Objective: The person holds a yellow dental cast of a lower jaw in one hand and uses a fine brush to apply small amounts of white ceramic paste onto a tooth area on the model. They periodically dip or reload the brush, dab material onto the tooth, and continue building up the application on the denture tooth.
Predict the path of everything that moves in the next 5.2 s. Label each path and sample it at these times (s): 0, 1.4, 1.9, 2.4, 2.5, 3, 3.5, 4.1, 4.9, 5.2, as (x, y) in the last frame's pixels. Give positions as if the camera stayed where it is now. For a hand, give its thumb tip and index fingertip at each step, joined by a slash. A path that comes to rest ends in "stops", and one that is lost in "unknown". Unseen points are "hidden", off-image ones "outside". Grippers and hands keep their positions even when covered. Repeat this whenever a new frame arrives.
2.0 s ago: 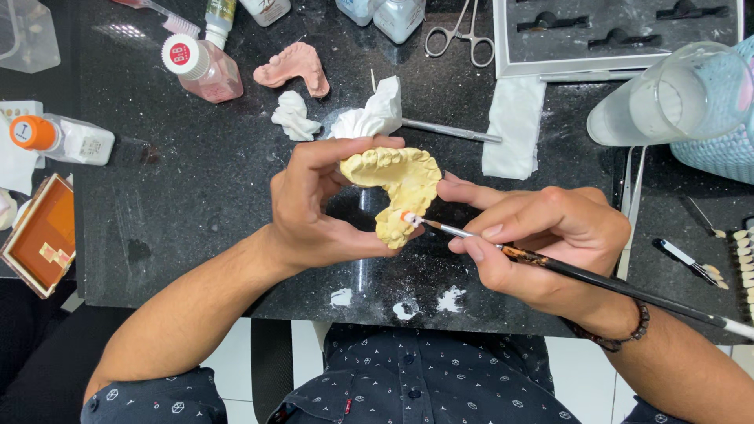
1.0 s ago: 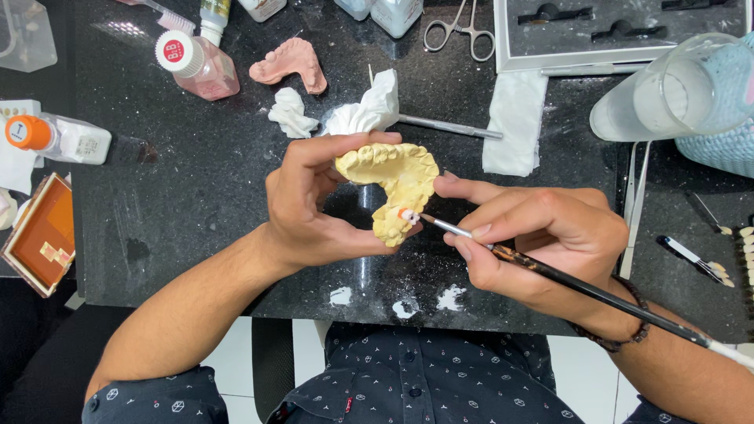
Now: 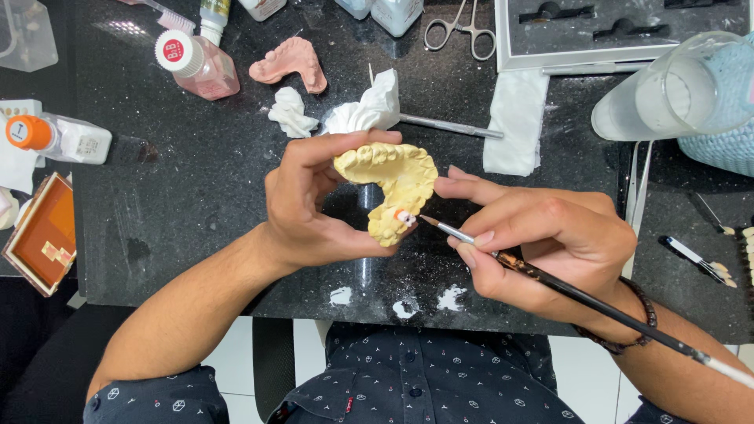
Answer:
yellow dental cast: (397, 184) (400, 183) (401, 181) (400, 181) (400, 182) (401, 183) (397, 174) (354, 109) (359, 100) (368, 109)
fine black-handled brush: (586, 299) (541, 325) (519, 328) (520, 328) (520, 327) (524, 328) (620, 312) outside (631, 183) (711, 209)
crumpled white tissue: (368, 107) (372, 111) (371, 108) (371, 107) (371, 107) (371, 108) (367, 103) (315, 46) (303, 40) (318, 45)
left hand: (405, 234)/(361, 136) (408, 233)/(372, 137) (409, 228)/(370, 134) (408, 230)/(369, 135) (408, 229)/(369, 136) (408, 233)/(369, 136) (402, 222)/(366, 129) (372, 152)/(308, 71) (378, 139)/(308, 54) (385, 147)/(325, 63)
right hand: (465, 244)/(487, 236) (444, 256)/(468, 246) (431, 259)/(452, 248) (432, 257)/(453, 245) (432, 257)/(453, 245) (433, 254)/(455, 245) (525, 222)/(555, 212) outside (552, 165)/(551, 157) (599, 168)/(620, 162)

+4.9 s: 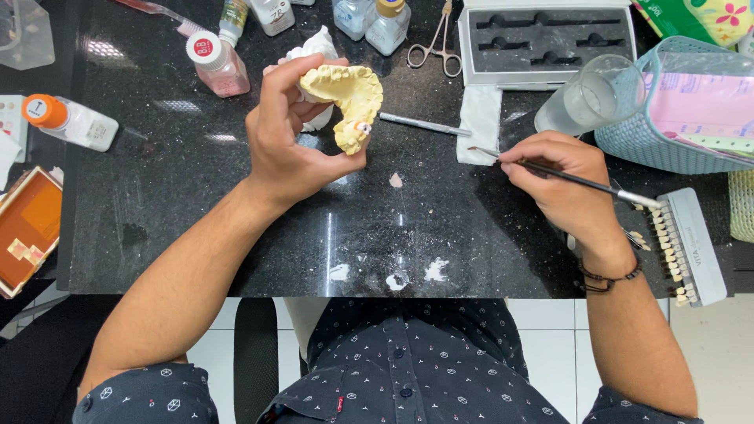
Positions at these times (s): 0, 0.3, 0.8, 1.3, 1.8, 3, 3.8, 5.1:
yellow dental cast: (356, 100) (363, 108) (388, 150) (391, 160) stops
fine black-handled brush: (568, 177) (622, 175) (532, 236) (518, 262) (517, 264) (515, 264) (529, 251) (511, 264)
crumpled white tissue: (313, 48) (325, 53) (362, 90) (368, 101) (368, 100) (367, 99) (369, 102) (373, 106)
left hand: (368, 137)/(320, 57) (374, 144)/(333, 65) (393, 199)/(360, 101) (393, 213)/(367, 110) (392, 215)/(368, 111) (392, 215)/(365, 111) (394, 215)/(368, 114) (391, 210)/(364, 115)
right hand: (508, 166)/(507, 159) (544, 152)/(558, 147) (434, 200)/(458, 196) (430, 212)/(457, 205) (427, 213)/(450, 204) (427, 212)/(448, 203) (434, 208)/(451, 203) (428, 216)/(446, 205)

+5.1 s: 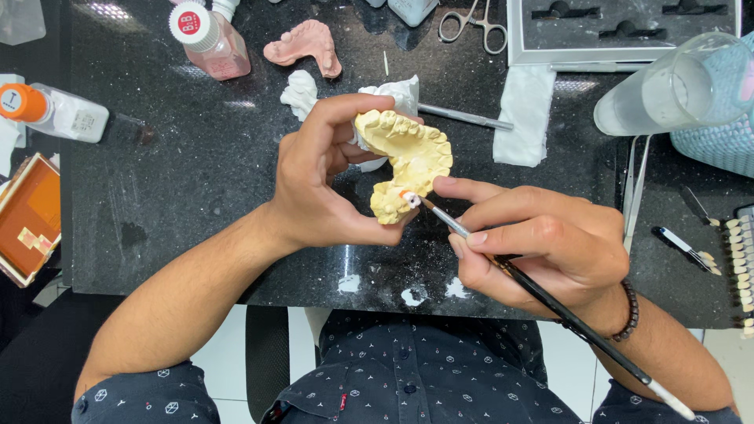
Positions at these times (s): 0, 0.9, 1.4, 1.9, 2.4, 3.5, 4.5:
crumpled white tissue: (395, 95) (393, 96) (391, 94) (390, 96) (391, 95) (390, 95) (375, 88)
left hand: (411, 216)/(384, 108) (411, 215)/(392, 102) (409, 211)/(393, 96) (406, 205)/(391, 94) (405, 203)/(389, 94) (404, 206)/(388, 95) (405, 206)/(386, 117)

